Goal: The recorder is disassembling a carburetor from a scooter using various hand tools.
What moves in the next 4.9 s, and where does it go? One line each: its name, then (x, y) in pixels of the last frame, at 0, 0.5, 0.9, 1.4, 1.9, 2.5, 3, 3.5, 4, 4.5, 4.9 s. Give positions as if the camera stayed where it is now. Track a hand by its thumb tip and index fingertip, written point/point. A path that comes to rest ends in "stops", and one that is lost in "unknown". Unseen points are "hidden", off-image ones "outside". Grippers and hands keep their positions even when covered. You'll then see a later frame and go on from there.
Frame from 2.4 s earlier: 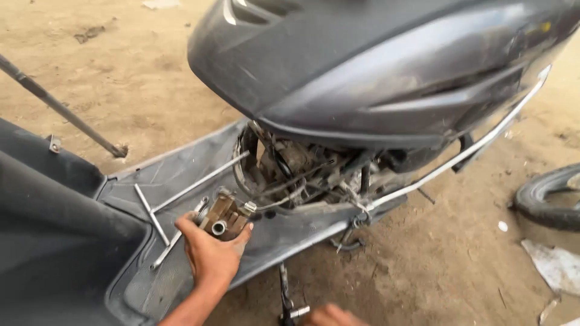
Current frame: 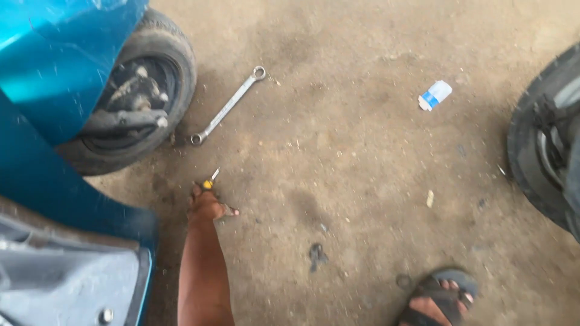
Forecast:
dirty brown metal carburetor: hidden hidden (529, 251) outside outside outside outside outside outside outside outside
stubby yellow screwdriver: (208, 185) (204, 190) (349, 244) outside outside outside outside hidden hidden hidden hidden
left hand: (234, 216)/(214, 192) (208, 211)/(200, 204) unknown

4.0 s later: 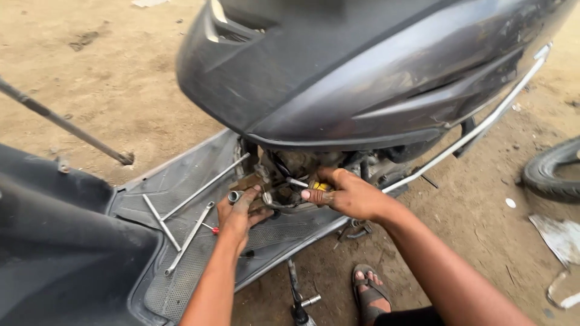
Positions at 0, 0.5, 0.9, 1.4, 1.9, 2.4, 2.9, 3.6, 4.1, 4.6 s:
dirty brown metal carburetor: (246, 193) (282, 185) (307, 180) (310, 180) (309, 179) (307, 180) (300, 179) (302, 179) (305, 177) (307, 175)
stubby yellow screwdriver: (319, 187) (346, 225) (367, 199) (360, 197) (358, 200) (358, 199) (348, 208) (341, 207) (354, 199) (356, 200)
left hand: (249, 188)/(250, 185) (293, 180)/(284, 170) (316, 172)/(311, 172) (324, 179)/(317, 176) (325, 176)/(317, 173) (323, 179)/(315, 174) (317, 183)/(306, 174) (320, 185)/(313, 171) (319, 180)/(315, 170) (321, 178)/(315, 173)
right hand: (302, 189)/(314, 186) (333, 227)/(335, 218) (354, 206)/(350, 197) (350, 199)/(339, 192) (347, 203)/(337, 196) (346, 197)/(336, 194) (342, 196)/(332, 201) (329, 209)/(330, 202) (336, 198)/(345, 188) (339, 202)/(344, 197)

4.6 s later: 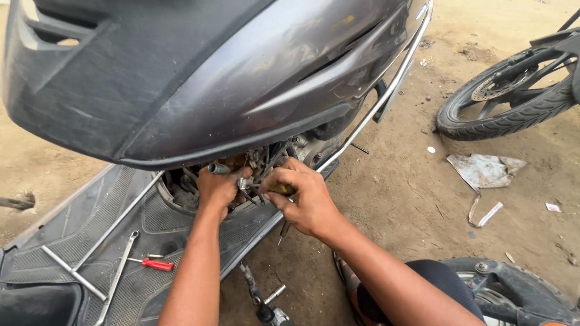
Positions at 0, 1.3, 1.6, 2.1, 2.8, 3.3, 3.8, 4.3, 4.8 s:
dirty brown metal carburetor: (234, 170) (232, 168) (226, 168) (225, 168) (191, 201) (199, 213) (199, 210) (198, 206) (196, 205)
stubby yellow screwdriver: (280, 188) (291, 178) (282, 206) (278, 190) (266, 239) (243, 222) (239, 215) (249, 200) (243, 198)
black control cable with metal tip: hidden hidden (245, 181) (257, 159) (173, 198) stops
left hand: (249, 170)/(243, 166) (251, 167)/(244, 168) (239, 159)/(234, 163) (232, 161)/(207, 157) (207, 204)/(202, 201) (211, 209)/(210, 206) (201, 197)/(209, 195) (213, 205)/(207, 200) (211, 200)/(205, 200)
right hand: (264, 195)/(269, 188) (289, 186)/(280, 186) (272, 187)/(274, 178) (262, 174)/(267, 172) (241, 226)/(245, 226) (212, 231)/(214, 218) (215, 223)/(217, 212) (240, 217)/(239, 202) (242, 213)/(234, 195)

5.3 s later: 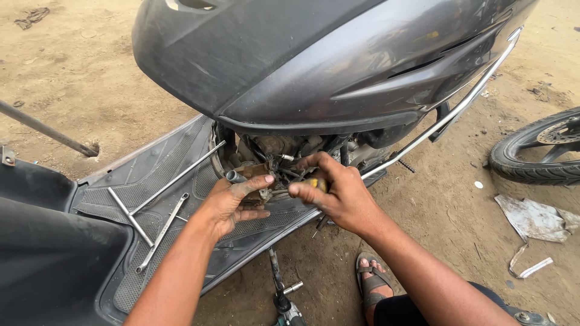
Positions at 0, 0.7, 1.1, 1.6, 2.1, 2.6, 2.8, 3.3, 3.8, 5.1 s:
dirty brown metal carburetor: (253, 182) (254, 182) (253, 181) (252, 181) (251, 181) (252, 179) (248, 181) (247, 193) (242, 208) (236, 211)
stubby yellow screwdriver: (311, 185) (309, 181) (306, 178) (304, 182) (306, 181) (304, 196) (307, 198) (306, 192) (302, 187) (324, 196)
left hand: (270, 182)/(259, 183) (275, 181)/(260, 175) (273, 180)/(258, 175) (274, 180)/(258, 173) (272, 180)/(257, 174) (274, 182)/(256, 172) (269, 178)/(248, 171) (242, 185)/(240, 179) (242, 207)/(246, 193) (247, 186)/(245, 195)
right hand: (292, 194)/(294, 176) (301, 186)/(304, 168) (307, 188)/(300, 167) (311, 183)/(316, 184) (312, 188)/(312, 182) (304, 194)/(303, 193) (311, 179)/(305, 195) (286, 200)/(294, 185) (285, 197)/(285, 186) (310, 226)/(303, 220)

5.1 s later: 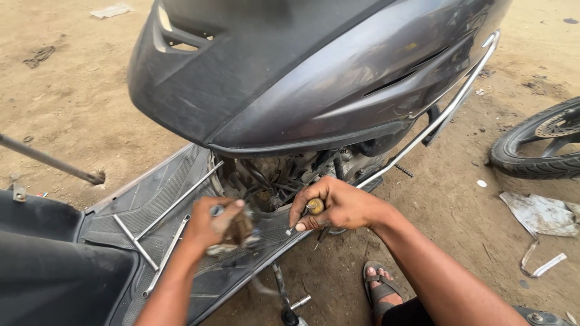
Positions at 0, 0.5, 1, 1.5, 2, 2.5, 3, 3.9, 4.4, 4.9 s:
dirty brown metal carburetor: (234, 228) outside outside outside outside outside outside outside outside outside
stubby yellow screwdriver: (314, 206) (353, 175) (328, 221) (261, 228) (210, 233) stops
left hand: (242, 203)/(242, 211) (203, 286)/(224, 284) outside outside outside/(192, 302) outside outside outside outside outside
right hand: (302, 238)/(295, 232) (326, 196)/(319, 160) (310, 238)/(316, 212) (263, 270)/(262, 242) outside outside outside outside (257, 319)/(268, 318) (255, 257)/(257, 224)

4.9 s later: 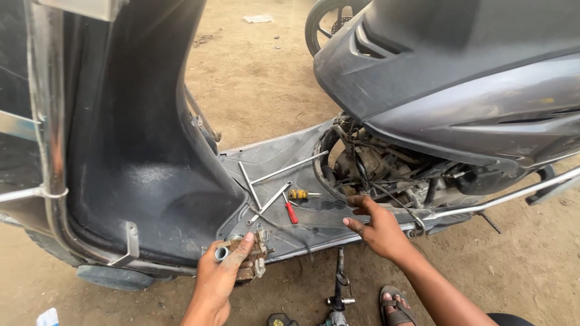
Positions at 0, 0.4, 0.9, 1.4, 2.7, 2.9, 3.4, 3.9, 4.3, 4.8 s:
dirty brown metal carburetor: (244, 256) (241, 254) (213, 265) (217, 271) (217, 304) (213, 306) (218, 295) (211, 293) (206, 295) (200, 300)
stubby yellow screwdriver: (299, 194) (299, 194) (301, 190) (314, 282) (298, 309) (296, 312) (285, 325) outside outside outside
left hand: (251, 239)/(245, 245) (244, 235)/(243, 241) (214, 255)/(224, 252) (227, 257)/(224, 254) (195, 299)/(225, 278) (190, 299)/(217, 284) (197, 282)/(228, 262) (178, 276)/(203, 266) (187, 279)/(210, 272) (181, 283)/(202, 272)
right hand: (345, 219)/(352, 198) (311, 222)/(316, 211) (311, 197)/(305, 188) (309, 265)/(300, 264) (306, 311)/(281, 295) (305, 313)/(278, 297) outside/(265, 318) outside outside outside/(229, 325)

